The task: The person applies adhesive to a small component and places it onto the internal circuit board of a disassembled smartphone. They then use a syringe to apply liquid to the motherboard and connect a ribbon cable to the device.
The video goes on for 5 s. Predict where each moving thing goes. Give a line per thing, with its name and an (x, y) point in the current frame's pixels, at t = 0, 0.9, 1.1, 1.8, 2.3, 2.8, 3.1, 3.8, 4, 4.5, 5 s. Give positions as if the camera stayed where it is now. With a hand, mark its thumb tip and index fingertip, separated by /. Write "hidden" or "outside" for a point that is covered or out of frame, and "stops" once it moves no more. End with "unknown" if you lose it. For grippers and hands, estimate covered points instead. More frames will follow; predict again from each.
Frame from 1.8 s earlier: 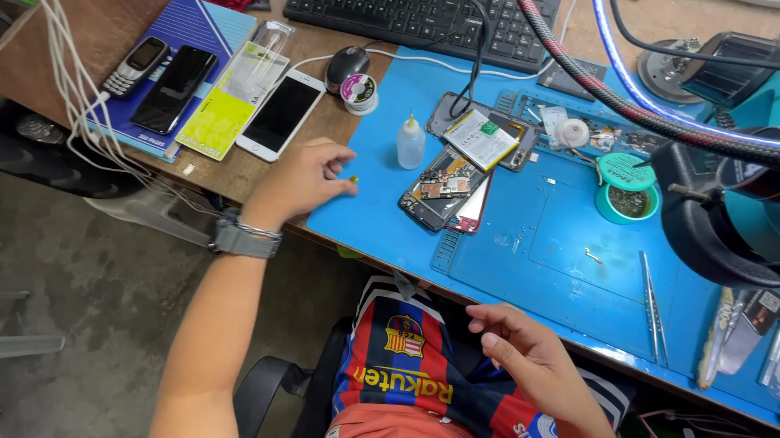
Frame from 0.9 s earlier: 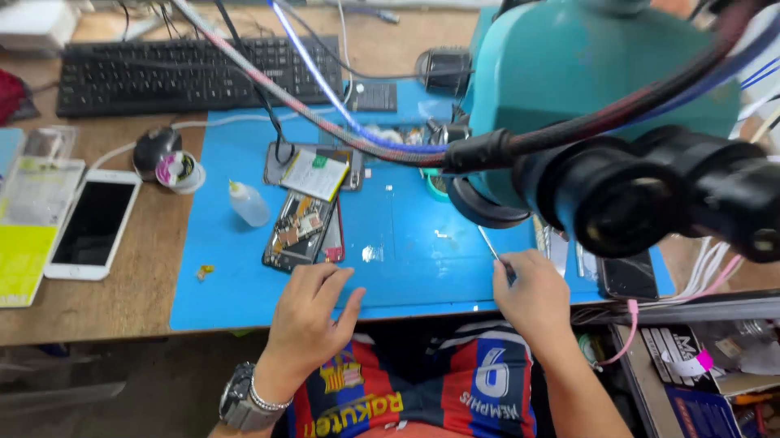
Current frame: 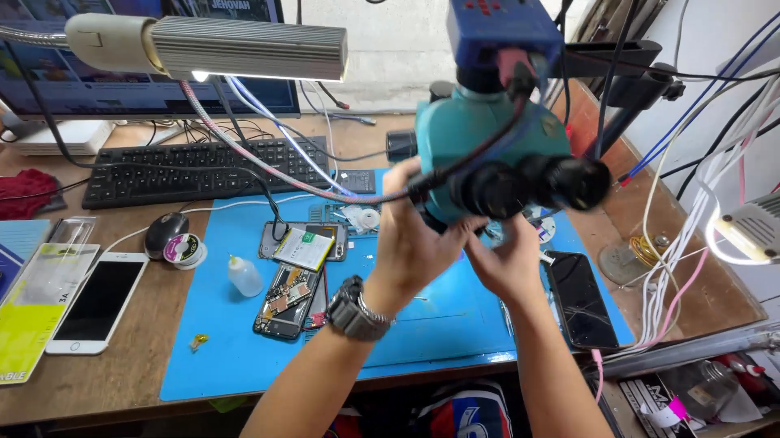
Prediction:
teal stereo microscope: (494, 146) (389, 136) (389, 136) (389, 136) (389, 136) (389, 136) (389, 136) (389, 136) (389, 136) (389, 136) hidden
green solder paste lid: (411, 231) (411, 231) (411, 231) (426, 228) (426, 227) (431, 236) stops
white phone battery: (303, 248) (303, 248) (303, 248) (303, 248) (303, 248) (303, 248) (303, 248) (320, 235) (372, 242) (461, 287) (443, 273)
black open phone chassis: (288, 302) (288, 302) (288, 302) (288, 302) (288, 302) (288, 302) (298, 292) (301, 288) (308, 296) (390, 342) (384, 339)
small phone motherboard: (289, 297) (289, 297) (289, 297) (289, 297) (289, 297) (289, 297) (296, 295) (296, 297) (301, 309) (383, 354) (379, 354)
left hand: (488, 209)/(418, 162) (384, 254)/(363, 207) (351, 353)/(337, 321) (273, 336)/(259, 325) (274, 333)/(263, 326) (305, 325)/(253, 302) (314, 315)/(272, 294) (312, 317)/(276, 306) (316, 328)/(280, 314) (389, 387)/(363, 363) (393, 383)/(364, 361)
right hand: (479, 220)/(478, 208) (437, 244)/(445, 218) (409, 252)/(424, 223) (416, 230)/(422, 226) (421, 244)/(436, 236) (432, 263)/(442, 243) (368, 289)/(368, 277) (329, 254)/(341, 239) (388, 265)/(401, 252) (466, 312)/(485, 306) (431, 299)/(431, 300)

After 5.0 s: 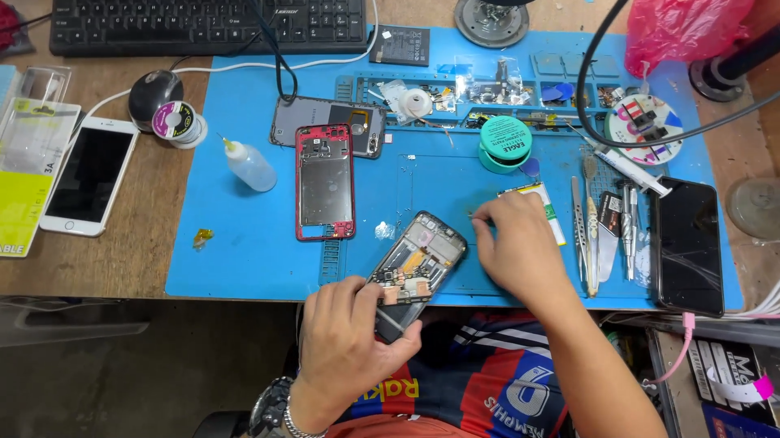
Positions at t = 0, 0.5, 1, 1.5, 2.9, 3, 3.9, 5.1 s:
black open phone chassis: (412, 271) (462, 244) (465, 252) stops
small phone motherboard: (403, 288) (466, 260) stops
tiny flex cable component: (472, 215) (470, 239) (468, 267) (466, 304) (462, 326) (459, 326) (463, 330) (427, 271)
left hand: (417, 324)/(383, 296) (490, 291)/(442, 269) (487, 322)/(474, 308) (472, 320)/(471, 309) (456, 325)/(454, 321) (455, 334)/(448, 305) (459, 329)/(460, 330) (424, 272)/(425, 278)
right hand: (478, 223)/(476, 224) (516, 282)/(514, 281) (490, 308)/(484, 308) (497, 323)/(481, 309) (473, 324)/(472, 322) (474, 324)/(471, 322) (463, 337)/(465, 338) (451, 281)/(484, 241)

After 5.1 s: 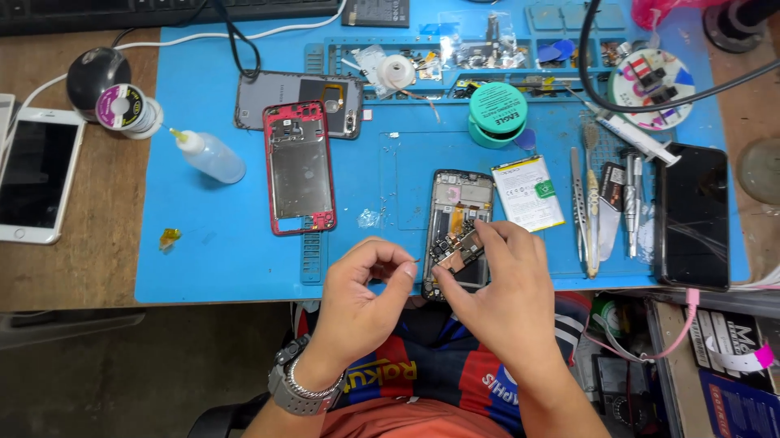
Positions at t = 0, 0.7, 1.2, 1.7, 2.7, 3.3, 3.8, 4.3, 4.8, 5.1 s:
small phone motherboard: (458, 251) (536, 197) stops
white adhesive tube: hidden hidden hidden outside hidden (519, 336) (569, 355) (546, 311) (562, 226) (542, 216)
small white tube cap: hidden hidden hidden hidden hidden (393, 314) (416, 311) (440, 308) (372, 253) (373, 251)
left hand: (411, 266)/(413, 271) (407, 256)/(406, 257) (394, 242)/(394, 236) (382, 243)/(362, 240) (383, 273)/(379, 268) (404, 321)/(410, 311) (463, 335)/(453, 344) (442, 326)/(446, 298) (357, 251)/(371, 267) (357, 249)/(370, 266)
right hand: (442, 270)/(477, 224) (518, 217)/(554, 188) (610, 346)/(632, 323) outside unknown

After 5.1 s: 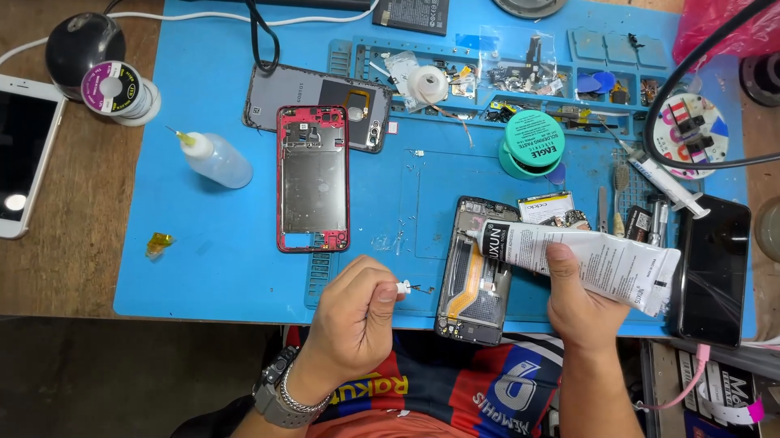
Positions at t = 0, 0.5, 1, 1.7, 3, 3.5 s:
white adhesive tube: (578, 259) (575, 258) (577, 259) (642, 278) (577, 375) (637, 435)
small white tube cap: (402, 288) (401, 289) (402, 289) (400, 289) (477, 408) (495, 401)
left hand: (388, 288)/(394, 302) (386, 287)/(393, 302) (386, 287)/(391, 303) (386, 289)/(391, 305) (480, 413)/(473, 406) (498, 410)/(504, 400)
right hand: (557, 248)/(583, 228) (554, 249)/(589, 229) (555, 249)/(588, 230) (626, 262)/(725, 272) (601, 359)/(579, 323) (607, 412)/(562, 373)

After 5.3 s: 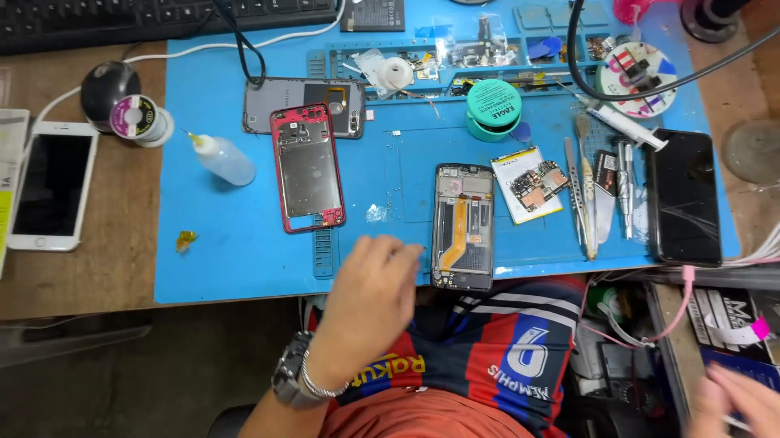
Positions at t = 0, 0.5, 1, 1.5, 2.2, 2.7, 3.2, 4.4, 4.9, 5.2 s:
tiny flex cable component: hidden (414, 247) (437, 222) (436, 204) (435, 206) (438, 198) (442, 194) stops
metal tweezers: (575, 195) (575, 195) (571, 192) (570, 182) (540, 178) (534, 204) (511, 203) (508, 205) (502, 208) (498, 209)
left hand: (414, 268)/(420, 255) (409, 252)/(405, 254) (431, 222)/(436, 226) (428, 211)/(434, 207) (437, 209)/(434, 201) (435, 200)/(437, 208) (435, 196)/(439, 204) (436, 195)/(437, 183) (433, 196)/(438, 192) (433, 195)/(439, 192)
right hand: (675, 359)/(679, 349) (521, 268)/(522, 258) (572, 229)/(579, 211) (584, 221)/(591, 246) (544, 227)/(549, 230) (493, 200)/(508, 187) (471, 190)/(480, 184) (471, 192)/(481, 193) (468, 197)/(474, 196) (466, 197)/(470, 195)

